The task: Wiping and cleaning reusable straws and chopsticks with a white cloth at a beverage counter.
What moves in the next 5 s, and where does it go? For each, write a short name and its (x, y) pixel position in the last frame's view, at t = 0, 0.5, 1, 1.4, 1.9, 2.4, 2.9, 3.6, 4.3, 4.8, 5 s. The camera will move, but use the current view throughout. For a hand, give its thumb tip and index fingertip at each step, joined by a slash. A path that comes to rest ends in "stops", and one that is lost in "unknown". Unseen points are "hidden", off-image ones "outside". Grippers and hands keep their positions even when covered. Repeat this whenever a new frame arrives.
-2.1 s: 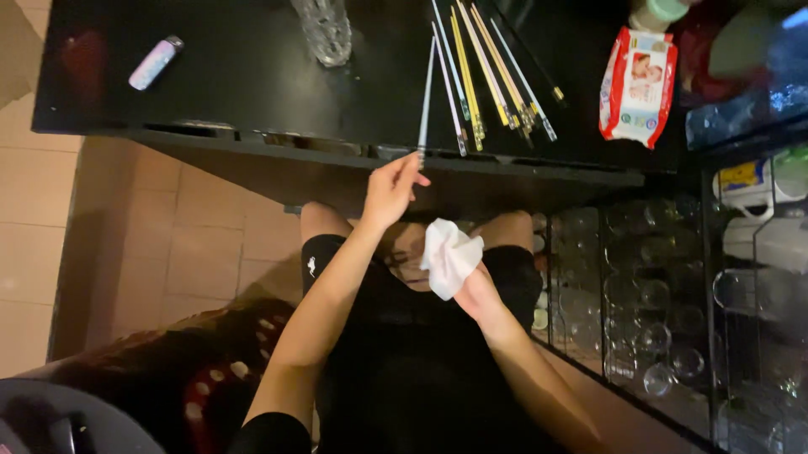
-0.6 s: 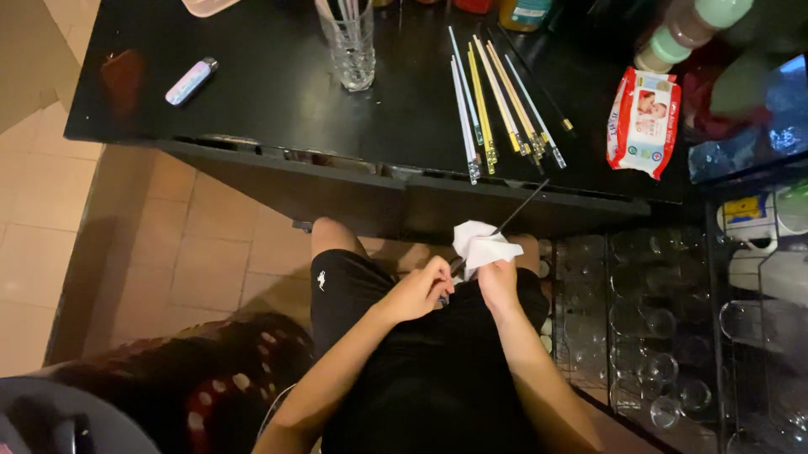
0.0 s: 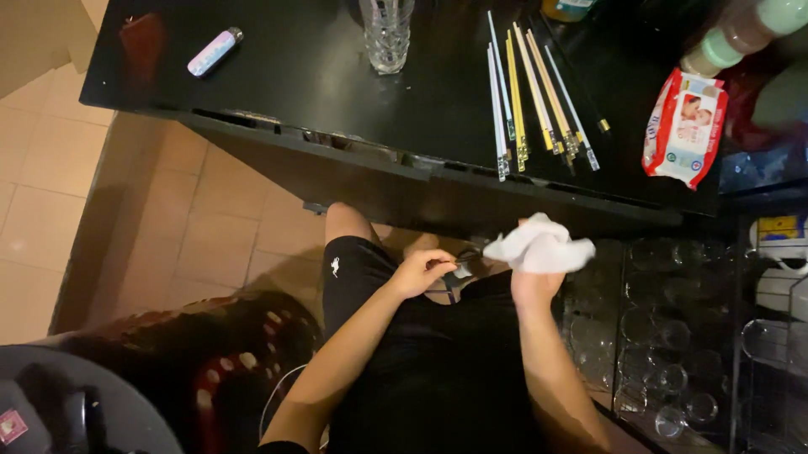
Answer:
white cloth wipe: (540, 246) (480, 256) (509, 263) (462, 257) (519, 251) (504, 256) (548, 247) (541, 247) (467, 262) (535, 227) (504, 239)
black chopstick with gold end: (511, 252) (500, 241) (507, 252) (459, 241) (505, 242) (509, 232) (515, 245) (505, 246) (479, 239) (498, 238) (499, 226)
right hand: (538, 229)/(528, 230) (475, 259)/(468, 249) (498, 248)/(497, 244) (464, 256)/(458, 248) (510, 248)/(512, 239) (492, 259)/(484, 252) (540, 239)/(540, 228) (529, 233)/(527, 236) (461, 263)/(459, 252) (527, 218)/(527, 208) (491, 235)/(487, 228)

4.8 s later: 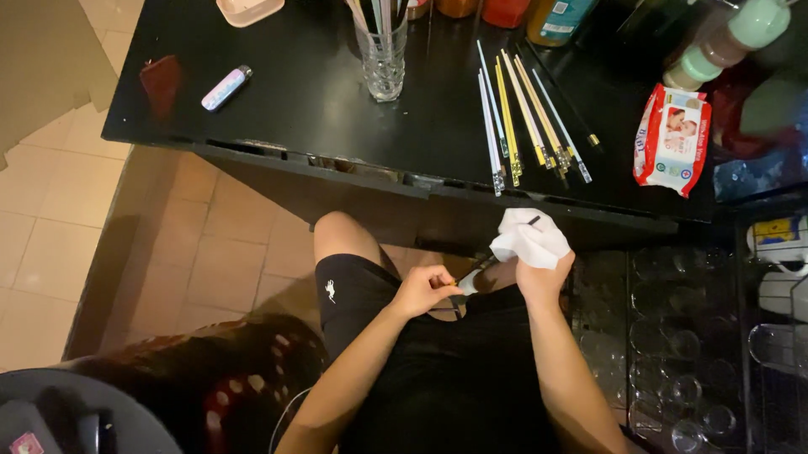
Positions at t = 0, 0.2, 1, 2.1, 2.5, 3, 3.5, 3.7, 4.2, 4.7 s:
white cloth wipe: (530, 238) (501, 251) (536, 228) (544, 227) (471, 267) (560, 234) (536, 241) (486, 258) (571, 242) (480, 258)
black chopstick with gold end: (497, 252) (498, 240) (505, 242) (509, 244) (477, 241) (510, 245) (501, 243) (493, 244) (525, 254) (480, 235)
left hand: (459, 290)/(449, 288) (457, 285)/(446, 283) (452, 280)/(457, 283) (450, 280)/(459, 278) (449, 280)/(458, 280) (443, 269)/(449, 286) (430, 257)/(429, 282) (432, 261)/(434, 284) (454, 283)/(460, 286) (452, 284)/(457, 285)
right hand: (522, 229)/(521, 220) (488, 249)/(484, 241) (531, 223)/(531, 215) (539, 221)/(539, 215) (467, 268)/(463, 259) (557, 220)/(558, 215) (523, 232)/(518, 227) (478, 255)/(471, 249) (564, 231)/(558, 226) (477, 255)/(468, 251)

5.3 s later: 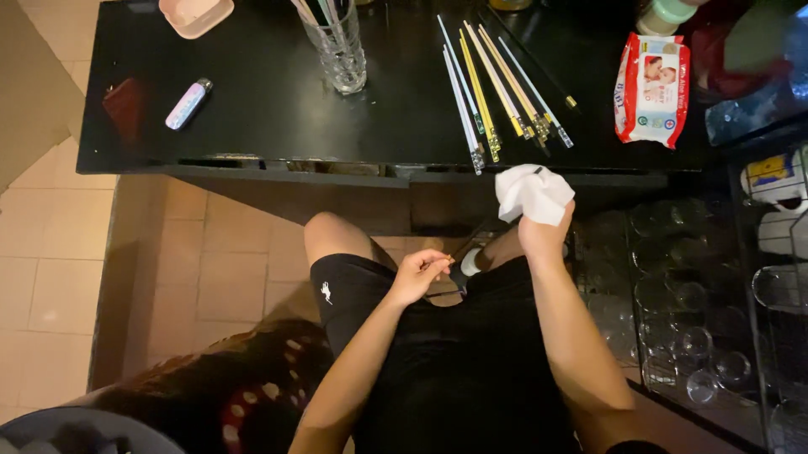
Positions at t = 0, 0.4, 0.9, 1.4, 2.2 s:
white cloth wipe: (533, 194) (486, 223) (545, 190) (456, 246) (559, 208)
black chopstick with gold end: (496, 214) (487, 208) (498, 220) (464, 223) (396, 136)
left hand: (444, 260)/(451, 261) (440, 258)/(447, 258) (443, 261)/(449, 260) (437, 258)/(444, 258) (378, 222)/(382, 221)
right hand: (531, 181)/(528, 179) (484, 220)/(478, 213) (531, 181)/(523, 176) (453, 246)/(446, 238) (555, 204)/(553, 195)

